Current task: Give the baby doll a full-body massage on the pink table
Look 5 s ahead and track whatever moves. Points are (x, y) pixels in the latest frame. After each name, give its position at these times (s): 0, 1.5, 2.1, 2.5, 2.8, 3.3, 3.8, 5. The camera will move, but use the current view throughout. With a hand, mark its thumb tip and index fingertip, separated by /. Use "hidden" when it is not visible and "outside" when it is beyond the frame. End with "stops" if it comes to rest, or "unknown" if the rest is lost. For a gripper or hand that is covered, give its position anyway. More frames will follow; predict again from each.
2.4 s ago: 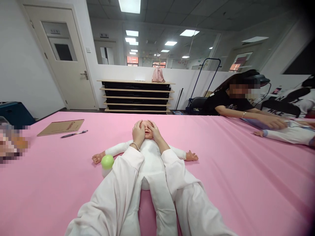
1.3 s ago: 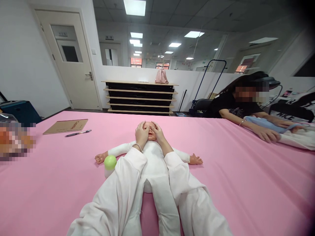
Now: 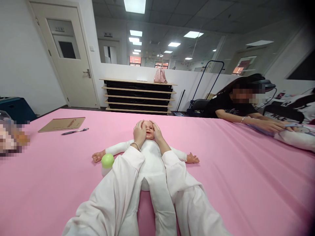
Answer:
right hand: (153, 123)/(149, 121) (153, 126)/(149, 121) (151, 128)/(155, 123) (150, 134)/(155, 125) stops

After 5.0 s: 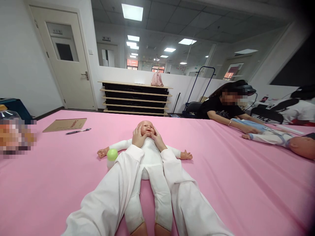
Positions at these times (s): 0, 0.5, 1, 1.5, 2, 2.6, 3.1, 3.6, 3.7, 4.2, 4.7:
small white bottle with green cap: (112, 159) (112, 159) (112, 159) (112, 159) (110, 158) (113, 163) (119, 168) (119, 169) (119, 170) (109, 163) (106, 162)
left hand: (147, 133)/(142, 125) (148, 134)/(142, 125) (144, 131)/(138, 122) (112, 169)/(111, 156) (115, 164)/(104, 148) (116, 167)/(113, 154) (118, 173)/(129, 168) (118, 173)/(128, 169) (118, 174)/(128, 171) (115, 166)/(104, 153) (111, 164)/(100, 151)
right hand: (150, 132)/(153, 125) (150, 132)/(153, 125) (152, 130)/(154, 126) (129, 163)/(122, 160) (130, 161)/(120, 162) (136, 157)/(121, 159) (132, 159)/(117, 163) (132, 159)/(117, 163) stops

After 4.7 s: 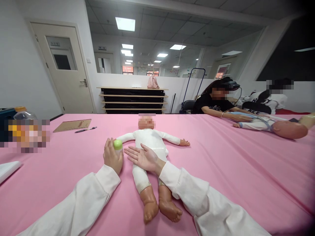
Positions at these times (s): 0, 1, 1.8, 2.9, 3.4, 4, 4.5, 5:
left hand: (122, 149)/(113, 138) (140, 166)/(145, 154) (140, 167)/(145, 154) (143, 169)/(146, 155) (141, 168)/(144, 154) (133, 159)/(138, 148) (148, 141)/(151, 136) (149, 141)/(152, 138)
right hand: (140, 144)/(128, 146) (142, 140)/(126, 146) (142, 141)/(124, 149) (142, 141)/(124, 151) (142, 142)/(124, 150) (139, 142)/(129, 150) (151, 139)/(145, 138) (152, 139)/(147, 135)

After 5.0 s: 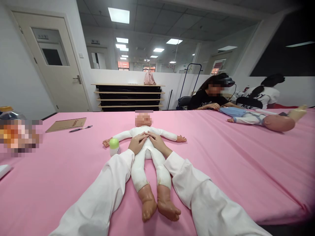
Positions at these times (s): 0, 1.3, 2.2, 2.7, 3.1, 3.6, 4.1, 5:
left hand: (146, 138)/(149, 136) (145, 138)/(146, 133) (142, 138)/(143, 133) (145, 139)/(148, 133) (143, 138)/(145, 137) (145, 140)/(148, 134) (144, 140)/(147, 137) (145, 139)/(147, 134)

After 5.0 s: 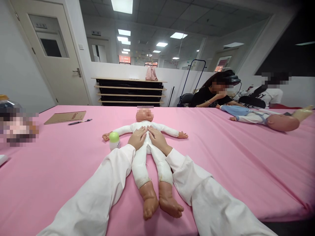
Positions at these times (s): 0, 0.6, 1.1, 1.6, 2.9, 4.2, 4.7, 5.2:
left hand: (145, 134)/(148, 129) (146, 134)/(149, 129) (145, 134)/(148, 131) (145, 134)/(147, 133) (155, 135)/(158, 136) (157, 136)/(160, 137) (152, 140)/(157, 140) (150, 130)/(153, 131)
right hand: (149, 133)/(145, 128) (150, 133)/(146, 128) (150, 133)/(147, 128) (152, 129)/(149, 126) (141, 123)/(140, 128) (139, 126)/(137, 130) (151, 126)/(144, 129) (143, 121)/(139, 126)

